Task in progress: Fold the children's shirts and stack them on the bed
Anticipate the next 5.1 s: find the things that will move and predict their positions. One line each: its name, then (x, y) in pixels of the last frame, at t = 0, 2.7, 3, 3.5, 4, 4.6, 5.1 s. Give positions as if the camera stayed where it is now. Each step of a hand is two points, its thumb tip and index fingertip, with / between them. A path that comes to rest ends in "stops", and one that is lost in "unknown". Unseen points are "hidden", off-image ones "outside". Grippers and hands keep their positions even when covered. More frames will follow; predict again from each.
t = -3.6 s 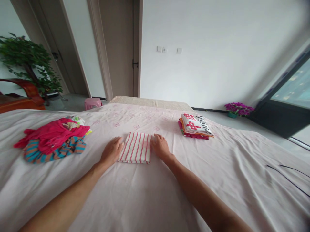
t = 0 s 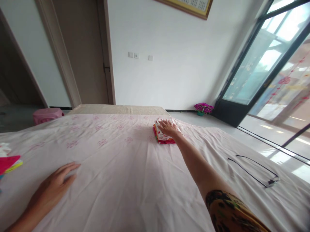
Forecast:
red polka-dot cartoon T-shirt: (7, 164) (100, 165) (98, 169) (98, 172) (115, 160) (124, 167) (113, 162)
left hand: (74, 173)/(79, 165) (50, 162)/(53, 159) (62, 167)/(68, 160) (76, 175)/(86, 161) (92, 172)/(91, 158) (83, 156)/(84, 156) (39, 140)/(42, 137)
right hand: (160, 128)/(159, 123) (148, 147)/(145, 147) (128, 163)/(122, 162) (101, 168)/(99, 164) (144, 130)/(146, 130) (156, 145)/(160, 147) (151, 127)/(152, 127)

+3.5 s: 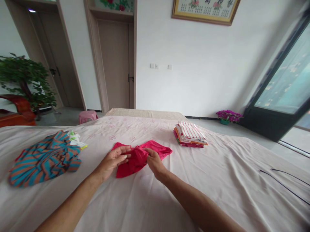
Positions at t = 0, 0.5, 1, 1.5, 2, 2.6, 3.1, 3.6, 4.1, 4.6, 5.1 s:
red polka-dot cartoon T-shirt: (138, 158) (150, 151) (157, 157) (147, 153) (136, 106) (142, 150) (139, 158) (138, 164) (138, 162) (137, 158) (137, 158)
left hand: (128, 156)/(130, 149) (131, 159)/(128, 150) (125, 146)/(124, 147) (104, 131)/(103, 130) (93, 86)/(88, 80) (96, 163)/(106, 157) (77, 182)/(86, 181) (121, 139)/(121, 137) (111, 142)/(108, 138) (112, 161)/(111, 151) (99, 167)/(97, 157)
right hand: (141, 154)/(139, 152) (177, 128)/(177, 129) (187, 139)/(190, 141) (178, 128)/(178, 128) (184, 100)/(183, 99) (178, 161)/(174, 161) (189, 166)/(181, 167) (153, 138)/(155, 133) (156, 140)/(160, 135) (160, 157)/(161, 148) (186, 167)/(187, 162)

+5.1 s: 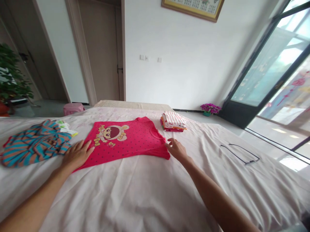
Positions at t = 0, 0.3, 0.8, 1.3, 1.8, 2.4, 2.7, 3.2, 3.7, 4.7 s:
left hand: (92, 149)/(89, 141) (92, 148)/(89, 141) (92, 148)/(89, 142) (89, 147)/(90, 143) (88, 148)/(92, 144) (144, 164)/(148, 160) (145, 165)/(147, 163) (146, 164)/(147, 163) stops
right hand: (166, 144)/(168, 141) (164, 155)/(163, 146) (166, 151)/(164, 147) (152, 158)/(152, 160) (152, 157)/(150, 158) (160, 156)/(156, 157) (166, 150)/(162, 150) (163, 131)/(162, 132) (158, 131)/(158, 131) (161, 133)/(157, 133)

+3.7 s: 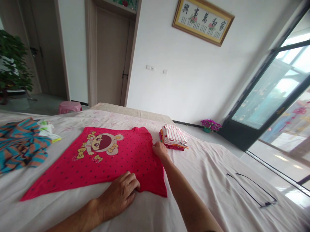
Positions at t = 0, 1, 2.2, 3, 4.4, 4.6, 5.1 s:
left hand: (134, 194)/(138, 193) (133, 192)/(139, 192) (134, 191)/(139, 192) (148, 148)/(156, 147) (149, 149)/(154, 147) stops
right hand: (155, 146)/(155, 147) (159, 150)/(154, 150) (159, 152)/(155, 151) (157, 153)/(153, 153) (159, 151)/(154, 149) stops

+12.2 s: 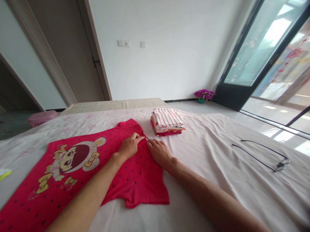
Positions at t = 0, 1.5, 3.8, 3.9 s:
left hand: (136, 142)/(145, 137) (53, 186)/(59, 168) (11, 195)/(17, 197) (9, 195)/(17, 198)
right hand: (150, 148)/(147, 146) (131, 172)/(130, 156) (140, 168)/(137, 155) (140, 167)/(137, 155)

